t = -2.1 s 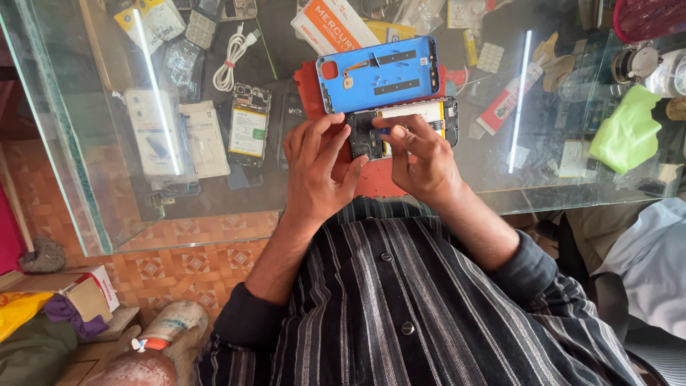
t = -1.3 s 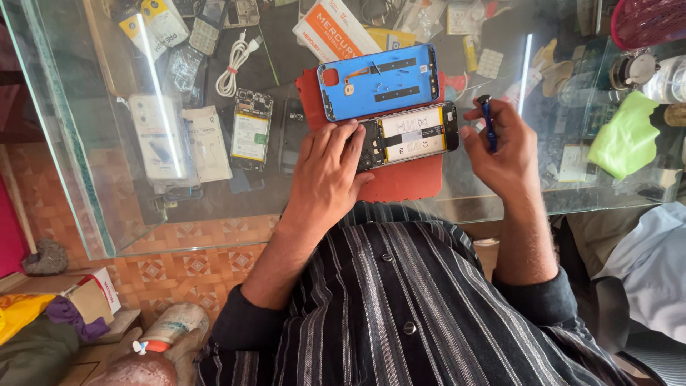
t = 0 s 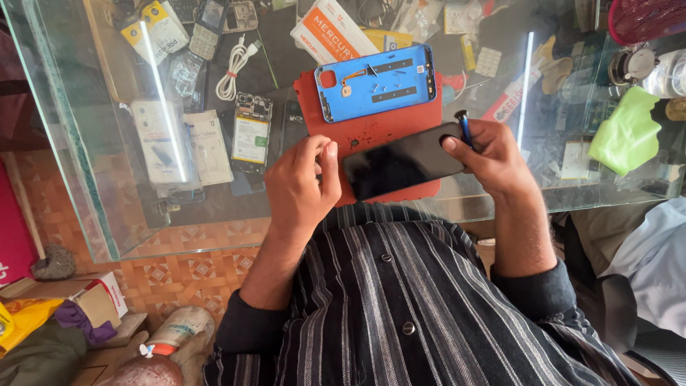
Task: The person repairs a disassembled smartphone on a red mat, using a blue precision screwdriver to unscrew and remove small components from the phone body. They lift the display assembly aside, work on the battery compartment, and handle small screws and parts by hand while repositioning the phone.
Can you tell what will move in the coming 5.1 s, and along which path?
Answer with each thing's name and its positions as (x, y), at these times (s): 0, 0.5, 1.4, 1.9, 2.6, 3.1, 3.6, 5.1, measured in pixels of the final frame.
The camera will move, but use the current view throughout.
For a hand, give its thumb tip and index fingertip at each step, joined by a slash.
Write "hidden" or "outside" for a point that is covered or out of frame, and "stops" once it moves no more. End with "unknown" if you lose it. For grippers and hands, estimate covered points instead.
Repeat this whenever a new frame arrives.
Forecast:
opened smartphone body: (405, 161) (486, 122) (458, 123) (469, 113) (411, 167) (408, 156) (396, 152) (391, 148)
blue precision screwdriver: (465, 129) (577, 107) (536, 110) (560, 119) (470, 216) (455, 199) (455, 200) (468, 137)
left hand: (332, 144)/(327, 143) (327, 142)/(326, 140) (328, 144)/(328, 137) (394, 175)/(390, 164) (335, 99)/(329, 100) (342, 93)/(353, 82) (357, 82)/(361, 77) (361, 83)/(362, 79)
right hand: (447, 144)/(444, 142) (548, 110)/(550, 111) (513, 119)/(510, 121) (520, 122)/(534, 113) (453, 188)/(462, 179) (455, 177)/(445, 165) (451, 179)/(429, 156) (469, 146)/(456, 136)

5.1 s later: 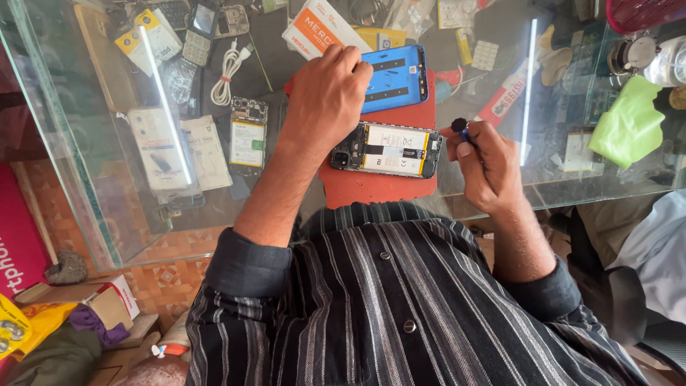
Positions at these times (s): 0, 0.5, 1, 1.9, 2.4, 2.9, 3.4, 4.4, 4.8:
blue precision screwdriver: (465, 134) (462, 134) (464, 133) (402, 183) (408, 193) (393, 212) (376, 186) (346, 167) (347, 166)
left hand: (356, 83)/(356, 79) (361, 85)/(356, 94) (359, 85)/(352, 81) (356, 191)/(333, 178) (370, 198)/(343, 194) (363, 195)/(340, 200) (349, 179)/(333, 176) (320, 181)/(322, 168) (325, 184)/(322, 173)
right hand: (466, 143)/(452, 133) (464, 142)/(458, 137) (468, 142)/(463, 137) (394, 194)/(427, 176) (392, 207)/(415, 190) (374, 213)/(400, 217) (372, 187)/(370, 186) (360, 163)/(348, 157) (363, 164)/(350, 156)

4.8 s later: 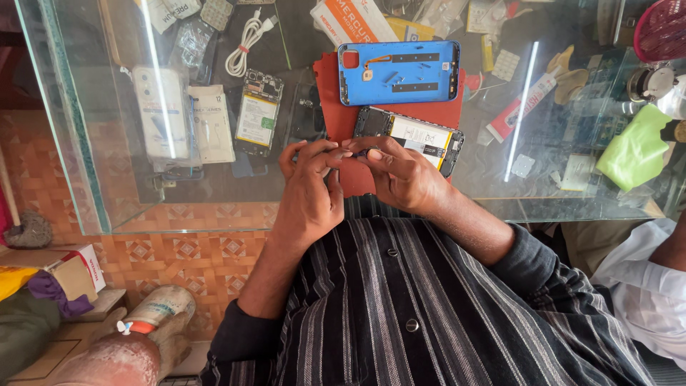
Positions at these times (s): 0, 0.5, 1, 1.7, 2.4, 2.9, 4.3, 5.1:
blue precision screwdriver: (362, 155) (359, 149) (380, 143) (408, 135) (463, 144) (465, 140) (457, 155) (411, 126)
tiny screw: hidden hidden hidden hidden hidden hidden (399, 149) (382, 125)
left hand: (334, 171)/(335, 160) (343, 164)/(329, 139) (355, 164)/(340, 127) (358, 157)/(336, 131) (403, 78)/(405, 77) (420, 68)/(419, 64) (393, 152)/(363, 132) (375, 131)/(357, 110)
right hand: (376, 156)/(370, 145) (355, 163)/(365, 146) (350, 165)/(360, 145) (397, 146)/(427, 129) (455, 146)/(496, 117) (456, 142)/(496, 112) (439, 157)/(505, 165) (403, 131)/(429, 127)

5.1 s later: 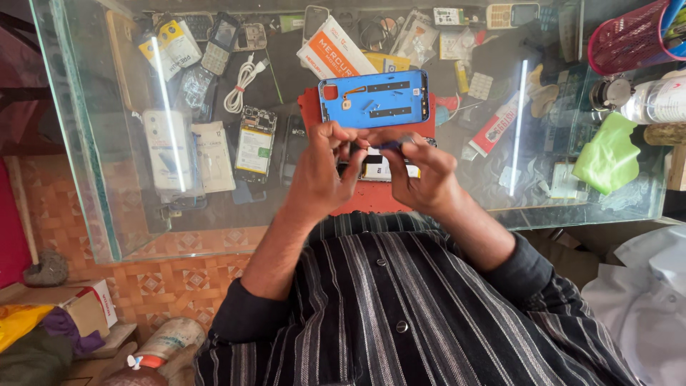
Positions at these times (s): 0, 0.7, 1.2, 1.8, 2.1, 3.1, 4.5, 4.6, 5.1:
blue precision screwdriver: (391, 146) (364, 129) (358, 121) (354, 124) (353, 126) (397, 115) (493, 124) stops
left hand: (362, 153)/(342, 135) (334, 145)/(331, 123) (325, 141)/(320, 115) (327, 145)/(322, 120) (343, 156)/(318, 123) (370, 185)/(329, 145) (392, 112)/(388, 117) (393, 114)/(388, 121) (402, 87)/(401, 73)
right hand: (386, 151)/(405, 145) (365, 134)/(371, 125) (360, 128)/(369, 117) (357, 131)/(361, 123) (347, 141)/(362, 117) (379, 125)/(423, 107) (486, 127)/(533, 107) (486, 127)/(531, 108) (481, 134)/(532, 113)

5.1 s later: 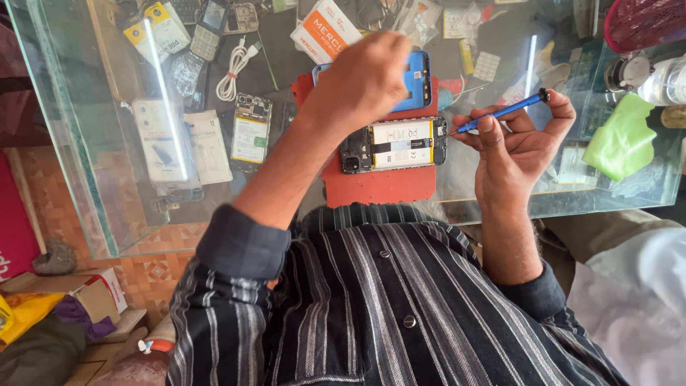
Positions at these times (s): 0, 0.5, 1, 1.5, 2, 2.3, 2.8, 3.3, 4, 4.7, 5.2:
blue precision screwdriver: (499, 113) (427, 144) (398, 171) (383, 179) (386, 161) (386, 162) (366, 158) (364, 129) (359, 136) stops
tiny screw: hidden hidden (360, 170) (359, 170) (355, 156) (358, 160) hidden hidden hidden hidden hidden
left hand: (402, 70)/(401, 56) (334, 164)/(309, 153) (355, 173)/(325, 159) (355, 171)/(326, 158) (353, 161)/(318, 151) (355, 164)/(320, 155) (352, 154)/(322, 142) (336, 151)/(325, 128) (337, 155)/(324, 134) (341, 154)/(323, 136) (351, 153)/(322, 126)
right hand: (487, 120)/(541, 97) (415, 149)/(467, 134) (384, 177)/(430, 171) (368, 183)/(406, 178) (378, 167)/(412, 155) (378, 168)/(413, 155) (366, 164)/(375, 153) (370, 135)/(379, 121) (365, 140)/(371, 129) (347, 139)/(367, 121) (352, 139)/(360, 111)

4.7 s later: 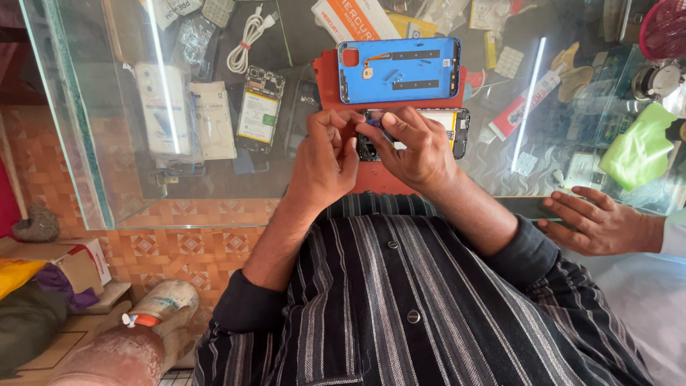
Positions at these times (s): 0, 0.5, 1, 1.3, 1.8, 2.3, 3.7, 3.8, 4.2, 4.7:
blue precision screwdriver: (374, 123) (372, 120) (367, 119) (364, 118) (542, 114) (530, 164) (523, 194) (512, 194) (458, 219) (447, 215)
left hand: (352, 139)/(337, 119) (363, 140)/(337, 109) (360, 139)/(336, 111) (357, 138)/(334, 109) (391, 78)/(388, 74) (395, 66)/(398, 64) (337, 158)/(314, 138) (349, 172)/(326, 150) (395, 205)/(382, 180) (400, 203)/(385, 176)
right hand: (363, 125)/(390, 106) (367, 125)/(382, 96) (363, 133)/(380, 116) (364, 129)/(370, 117) (516, 110)/(596, 113) (516, 159)/(593, 170) (505, 186)/(572, 208) (494, 189)/(559, 208) (435, 222)/(460, 210) (428, 221)/(438, 202)

